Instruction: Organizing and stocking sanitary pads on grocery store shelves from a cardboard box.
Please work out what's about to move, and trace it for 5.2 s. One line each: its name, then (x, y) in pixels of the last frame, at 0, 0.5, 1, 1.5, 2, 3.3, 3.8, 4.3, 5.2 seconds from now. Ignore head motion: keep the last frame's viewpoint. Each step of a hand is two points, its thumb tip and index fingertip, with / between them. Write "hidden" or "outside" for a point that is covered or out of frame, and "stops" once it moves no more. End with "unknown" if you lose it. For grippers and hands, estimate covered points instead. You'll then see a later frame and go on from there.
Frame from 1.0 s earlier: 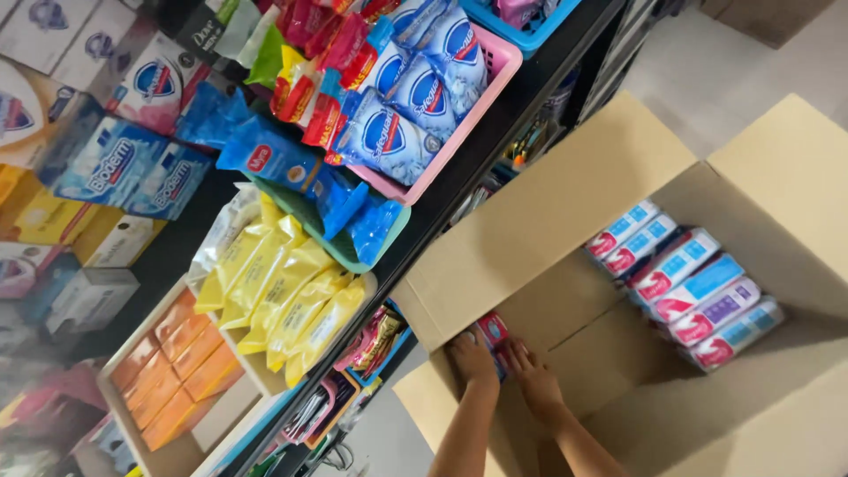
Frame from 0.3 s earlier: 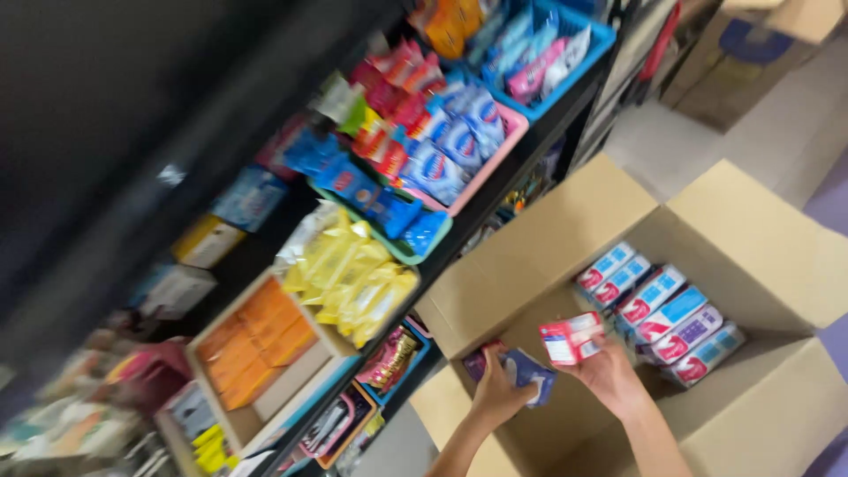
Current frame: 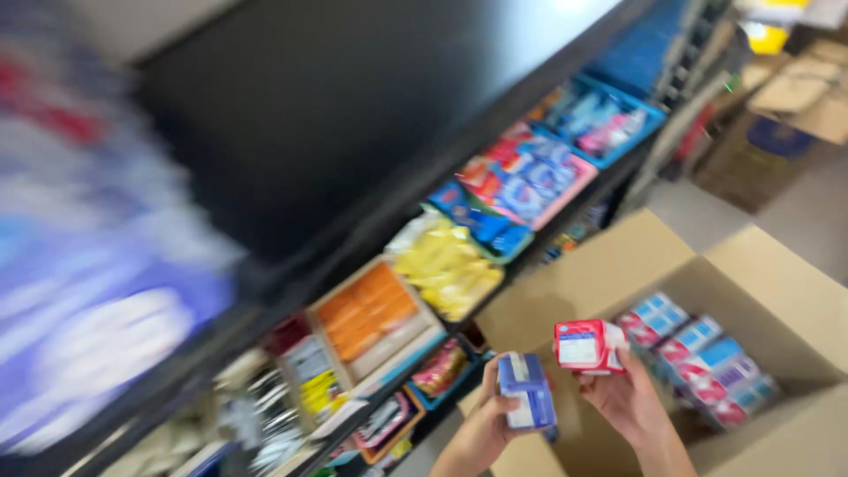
small purple sanitary pad pack: (526, 391) (383, 410) outside outside outside outside outside stops
small red sanitary pad pack: (590, 346) (515, 312) (268, 45) outside outside outside stops
left hand: (516, 402)/(512, 358) (349, 452)/(346, 394) unknown
right hand: (628, 350)/(591, 345) (525, 359)/(506, 303) (301, 124)/outside outside outside outside (200, 121)/(183, 106) (514, 427)/(501, 401) outside/(537, 455)

